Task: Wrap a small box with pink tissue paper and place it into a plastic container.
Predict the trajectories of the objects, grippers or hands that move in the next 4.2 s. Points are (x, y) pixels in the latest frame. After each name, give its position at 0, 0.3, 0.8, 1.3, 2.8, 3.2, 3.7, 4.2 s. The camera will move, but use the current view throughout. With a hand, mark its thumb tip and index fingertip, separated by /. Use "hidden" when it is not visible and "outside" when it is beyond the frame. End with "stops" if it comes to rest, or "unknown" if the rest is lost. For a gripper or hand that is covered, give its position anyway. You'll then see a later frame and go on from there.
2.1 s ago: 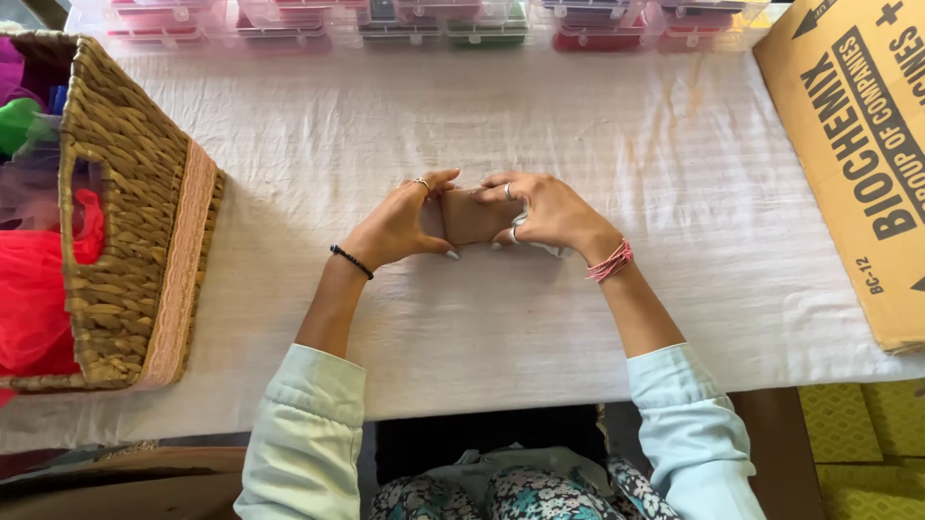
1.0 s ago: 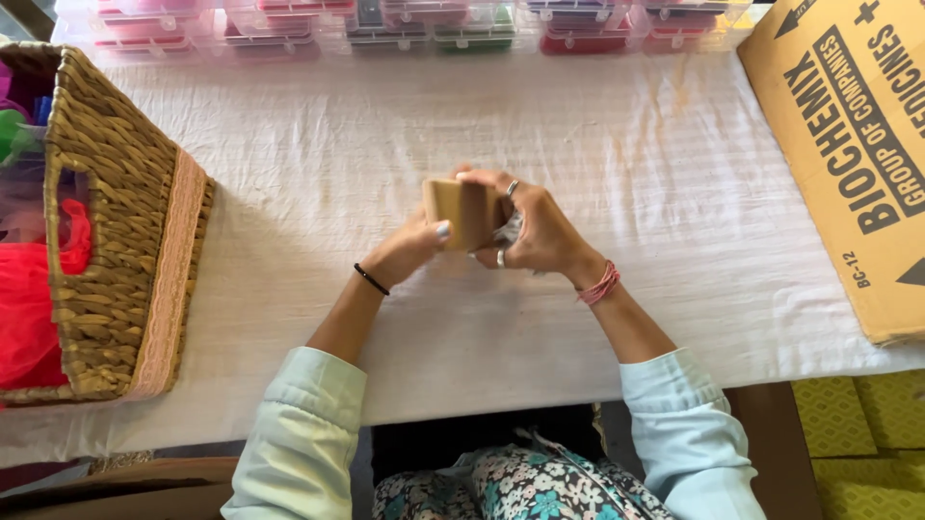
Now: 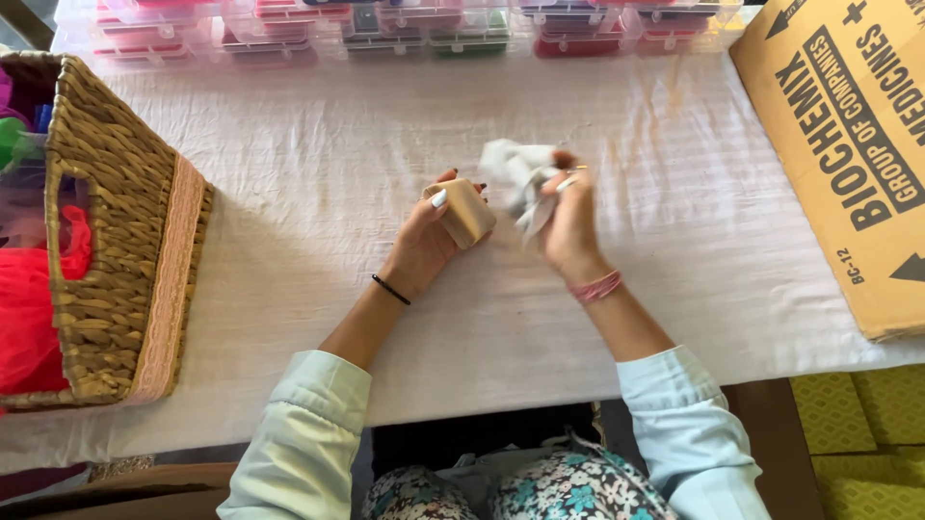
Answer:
small brown box: (461, 211) (444, 221) (471, 226) (469, 220) (485, 224) (447, 205) (470, 194) (461, 211)
white wiping cloth: (520, 176) (445, 195) (459, 187) (487, 177) (465, 171) (466, 191) (505, 228) (549, 161)
left hand: (441, 195)/(457, 170) (427, 192)/(462, 180) (477, 231)/(436, 158) (499, 269)/(442, 157) (504, 240)/(431, 158) (464, 209)/(400, 161) (390, 166)/(451, 189) (433, 185)/(483, 209)
right hand: (548, 186)/(551, 153) (476, 229)/(445, 199) (498, 219)/(470, 182) (515, 194)/(496, 157) (503, 202)/(479, 169) (463, 238)/(458, 187) (514, 177)/(497, 166) (539, 166)/(544, 144)

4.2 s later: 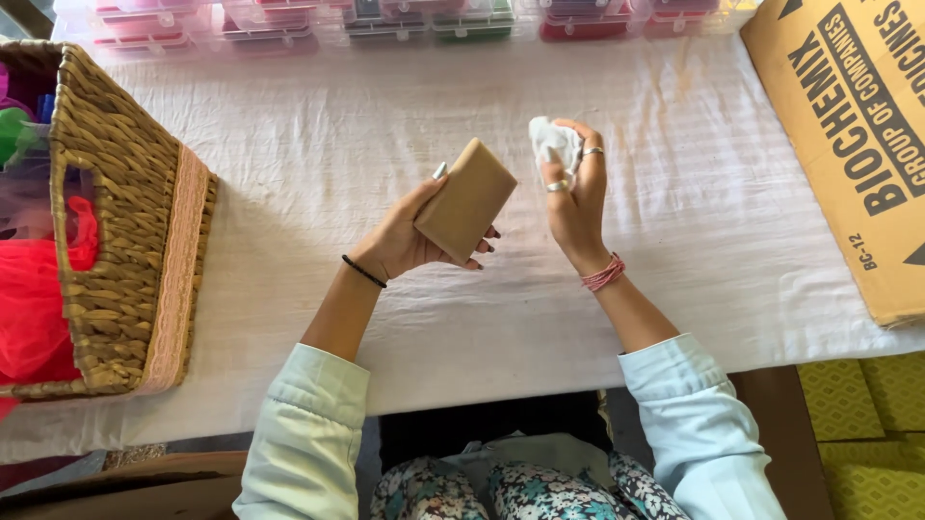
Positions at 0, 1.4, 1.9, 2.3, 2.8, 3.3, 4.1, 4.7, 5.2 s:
small brown box: (465, 201) (467, 181) (430, 172) (474, 203) (485, 201) (464, 185) (474, 201) (464, 215) (470, 213)
white wiping cloth: (555, 149) (468, 195) (505, 154) (495, 139) (531, 167) (611, 159) stops
left hand: (437, 175)/(487, 199) (436, 175)/(474, 182) (383, 158)/(450, 162) (445, 181)/(486, 191) (470, 201)/(494, 186) (446, 185)/(455, 170) (463, 196)/(449, 155) (444, 202)/(435, 182) (444, 192)/(435, 170)
right hand: (545, 154)/(550, 131) (493, 228)/(468, 216) (517, 191)/(501, 184) (504, 195)/(478, 159) (547, 148)/(536, 152) (506, 182)/(528, 126) (478, 269)/(507, 134) (479, 274)/(491, 161) (486, 262)/(491, 161)

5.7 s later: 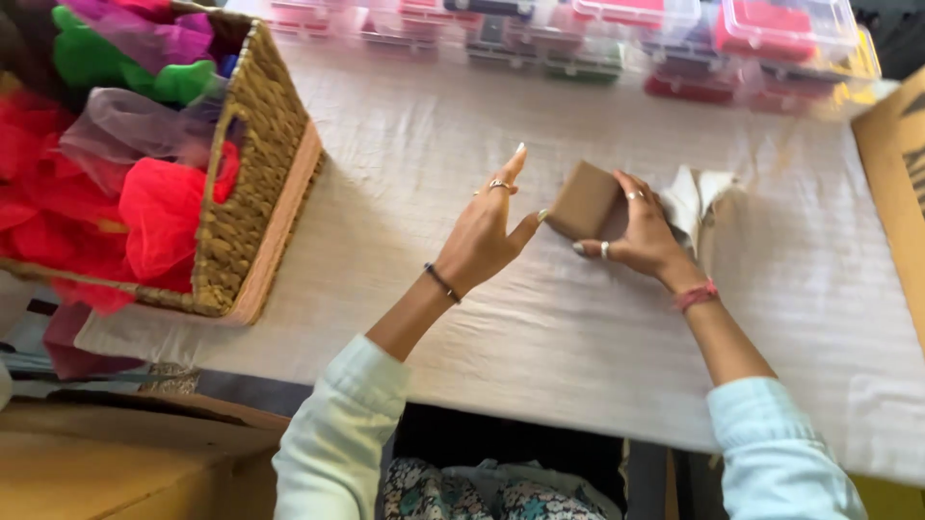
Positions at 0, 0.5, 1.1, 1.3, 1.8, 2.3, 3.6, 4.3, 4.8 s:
sheer pink tissue sheet: hidden hidden hidden hidden hidden hidden (102, 183) (583, 230) (587, 219)
left hand: (540, 216)/(518, 146) outside/(577, 513) outside/(802, 500) outside/(792, 479) (344, 308)/(261, 198) (62, 13)/(65, 11) (80, 180)/(82, 178) (559, 253)/(549, 233) (551, 247)/(558, 206)
right hand: (580, 251)/(618, 171) (572, 255)/(618, 175) (574, 254)/(617, 174) (575, 252)/(621, 169) (571, 250)/(616, 169) (568, 250)/(614, 169) (565, 248)/(609, 168) (587, 238)/(635, 162) (587, 226)/(615, 169)

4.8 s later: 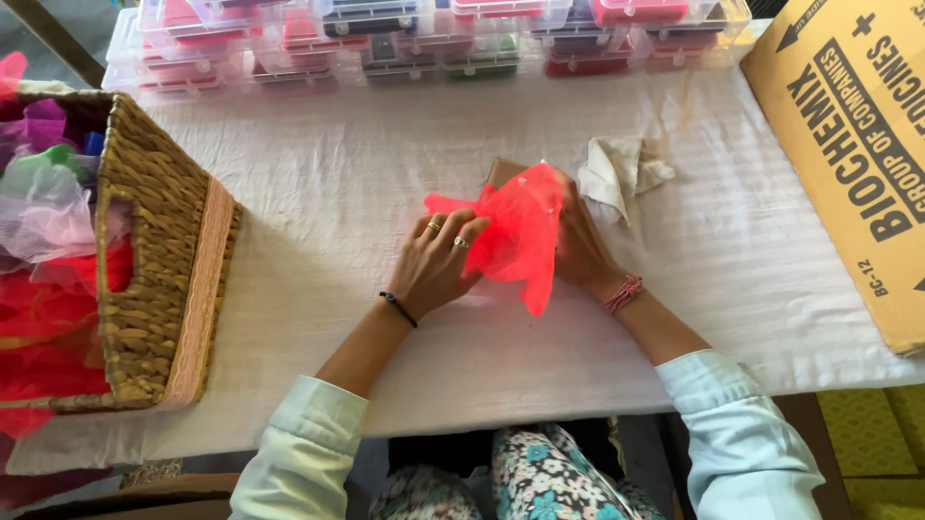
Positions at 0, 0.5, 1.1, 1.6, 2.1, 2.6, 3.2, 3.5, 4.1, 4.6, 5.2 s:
sheer pink tissue sheet: (513, 231) (481, 236) (480, 230) (444, 220) (429, 174) (492, 141) (632, 162) (599, 203) (499, 148) (583, 161) (511, 163)
left hand: (483, 266)/(481, 224) (422, 207)/(439, 208) (455, 226)/(413, 210) (367, 190)/(367, 192) (301, 195)/(291, 184) (402, 199)/(348, 171) (613, 255)/(583, 165) (581, 205)/(549, 133) (324, 156)/(331, 156) (544, 210)/(506, 174) (510, 200)/(506, 192)
right hand: (516, 237)/(531, 177) (562, 219)/(550, 204) (550, 226)/(549, 198) (545, 236)/(532, 216) (547, 234)/(549, 208) (536, 238)/(534, 223) (526, 275)/(523, 252) (527, 271)/(514, 250) (543, 244)/(529, 225) (529, 272)/(526, 259) (524, 278)/(522, 264)

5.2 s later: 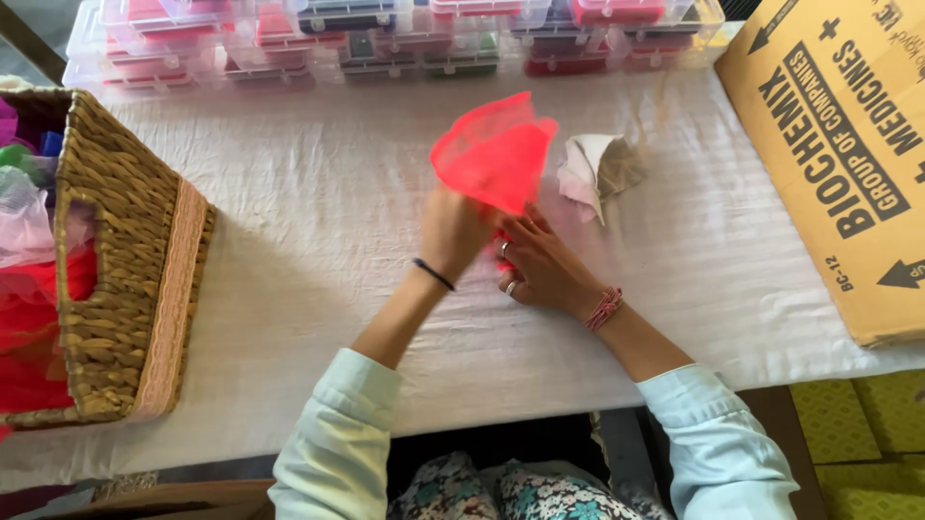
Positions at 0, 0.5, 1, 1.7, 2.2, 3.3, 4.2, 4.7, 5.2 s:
sheer pink tissue sheet: (494, 156) (415, 198) (405, 231) (423, 186) (431, 162) (426, 140) (423, 149) (446, 149) (438, 163)
left hand: (494, 194)/(490, 186) (349, 194)/(351, 193) (325, 197)/(314, 202) (329, 184)/(318, 185) (389, 179)/(356, 131) (417, 209)/(380, 150) (368, 195)/(354, 154) (440, 251)/(428, 191) (431, 239)/(411, 193)
right hand: (508, 274)/(506, 259) (522, 245)/(523, 239) (496, 276)/(516, 273) (519, 103)/(523, 109) (541, 104)/(544, 114) (537, 106)/(535, 113) (528, 109)/(513, 110) (517, 137)/(526, 137) (487, 249)/(504, 155)

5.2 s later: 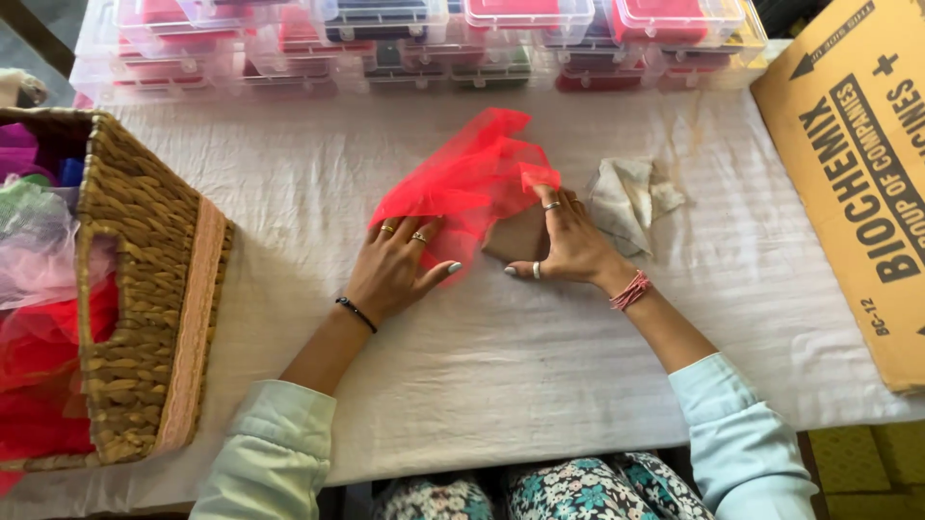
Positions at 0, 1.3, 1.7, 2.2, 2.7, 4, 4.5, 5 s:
small brown box: (517, 234) (580, 189) (580, 187) (516, 229) (506, 255) (510, 243) stops
sheer pink tissue sheet: (462, 185) (501, 240) (504, 237) (473, 211) (503, 182) (503, 182) (527, 193) (513, 247)
left hand: (455, 263)/(434, 214) (507, 333)/(514, 305) (478, 276)/(474, 233) (394, 218)/(399, 225) (423, 238)/(413, 206) (473, 293)/(457, 263) (450, 277)/(445, 272) (374, 311)/(370, 307)
right hand: (511, 272)/(530, 176) (626, 215)/(580, 151) (624, 205)/(572, 159) (537, 260)/(517, 196) (501, 301)/(509, 222) (560, 210)/(571, 180) (596, 212)/(599, 199) (644, 249)/(648, 232)

